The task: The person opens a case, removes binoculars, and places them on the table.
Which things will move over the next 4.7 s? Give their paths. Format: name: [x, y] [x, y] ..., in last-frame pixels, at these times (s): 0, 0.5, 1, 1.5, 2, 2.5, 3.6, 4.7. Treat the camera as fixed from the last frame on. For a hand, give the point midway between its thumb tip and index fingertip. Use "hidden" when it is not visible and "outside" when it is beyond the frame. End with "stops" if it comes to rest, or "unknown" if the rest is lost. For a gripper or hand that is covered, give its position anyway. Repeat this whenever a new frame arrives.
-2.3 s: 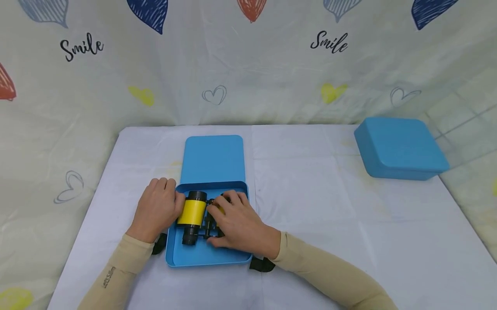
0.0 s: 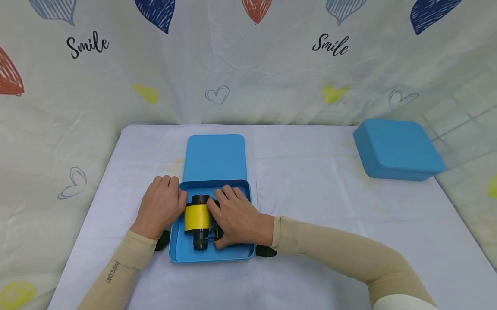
right hand: [218, 226] [218, 228] [220, 228] [220, 233] [219, 233] [218, 234] stops

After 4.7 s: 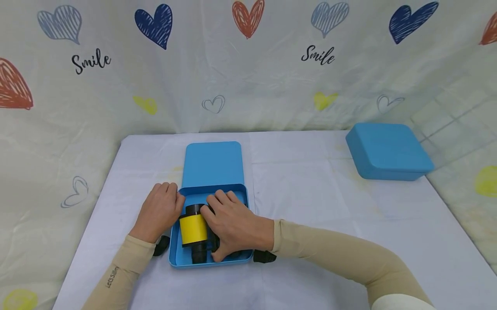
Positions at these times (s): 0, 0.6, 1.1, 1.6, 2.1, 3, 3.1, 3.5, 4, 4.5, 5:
yellow and black binoculars: [209, 232] [211, 230] [220, 226] [236, 220] [248, 215] [270, 211] [271, 211] [278, 210] [283, 210] [282, 213] [281, 215]
right hand: [215, 238] [216, 237] [225, 233] [239, 226] [251, 221] [272, 216] [274, 216] [280, 215] [285, 214] [285, 217] [284, 219]

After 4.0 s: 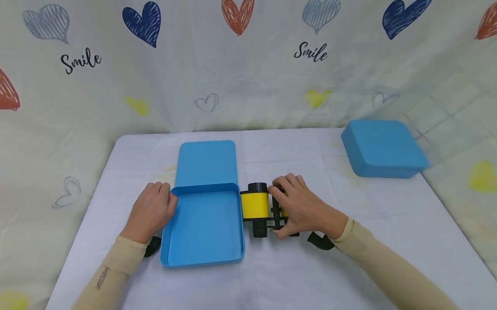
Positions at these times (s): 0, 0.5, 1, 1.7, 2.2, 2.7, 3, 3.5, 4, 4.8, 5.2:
yellow and black binoculars: [273, 209] [273, 212] [272, 213] [271, 213] [271, 213] [273, 215] [273, 215] [274, 215] [276, 215] [284, 213] [284, 213]
left hand: [172, 200] [172, 199] [173, 199] [172, 199] [173, 199] [173, 199] [174, 198] [176, 197] [180, 190] [223, 149] [259, 136]
right hand: [277, 213] [277, 216] [276, 218] [276, 219] [276, 220] [276, 222] [277, 221] [277, 223] [282, 212] [339, 177] [367, 163]

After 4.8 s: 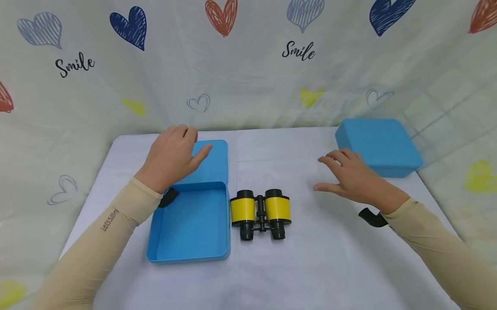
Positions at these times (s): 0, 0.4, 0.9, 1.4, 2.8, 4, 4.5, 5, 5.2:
blue case base: [378, 155] [378, 155] [378, 155] [378, 155] [368, 160] [355, 175] [352, 180] [346, 185] [344, 187]
blue case lid: [383, 143] [383, 143] [383, 143] [383, 143] [370, 148] [357, 164] [353, 169] [347, 175] [345, 176]
left hand: [206, 148] [241, 135] [276, 133] [302, 134] [341, 154] [346, 177] [341, 181] [335, 188] [333, 191]
right hand: [326, 176] [356, 162] [390, 151] [408, 143] [404, 155] [394, 170] [390, 179] [384, 185] [382, 186]

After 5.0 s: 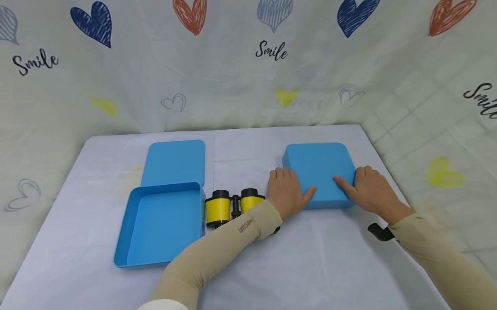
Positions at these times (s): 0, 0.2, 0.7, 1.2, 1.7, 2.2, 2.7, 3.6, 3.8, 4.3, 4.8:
blue case base: [319, 183] [317, 185] [311, 190] [309, 193] [308, 199] [307, 204] [308, 209] [312, 212] stops
blue case lid: [321, 173] [318, 175] [313, 179] [310, 183] [310, 189] [310, 195] [310, 200] [313, 203] stops
left hand: [309, 187] [306, 189] [300, 194] [298, 200] [295, 209] [295, 216] [294, 220] [289, 221] [288, 207] [288, 199] [286, 197]
right hand: [356, 182] [353, 184] [347, 188] [345, 192] [345, 200] [345, 207] [346, 211] [348, 206] [351, 199] [344, 185] [344, 187]

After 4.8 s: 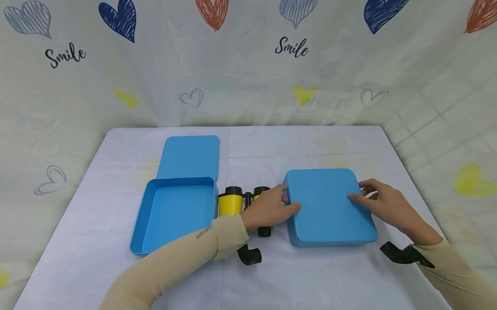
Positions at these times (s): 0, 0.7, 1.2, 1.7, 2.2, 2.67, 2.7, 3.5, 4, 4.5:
blue case lid: [330, 205] [331, 206] [330, 205] [331, 205] [331, 204] [332, 204] [332, 204] [330, 197] [325, 189] [322, 181]
left hand: [301, 198] [299, 200] [298, 200] [299, 200] [298, 200] [298, 199] [298, 199] [297, 191] [292, 184] [290, 176]
right hand: [363, 191] [363, 191] [362, 190] [362, 192] [363, 190] [365, 191] [365, 191] [364, 183] [361, 177] [358, 170]

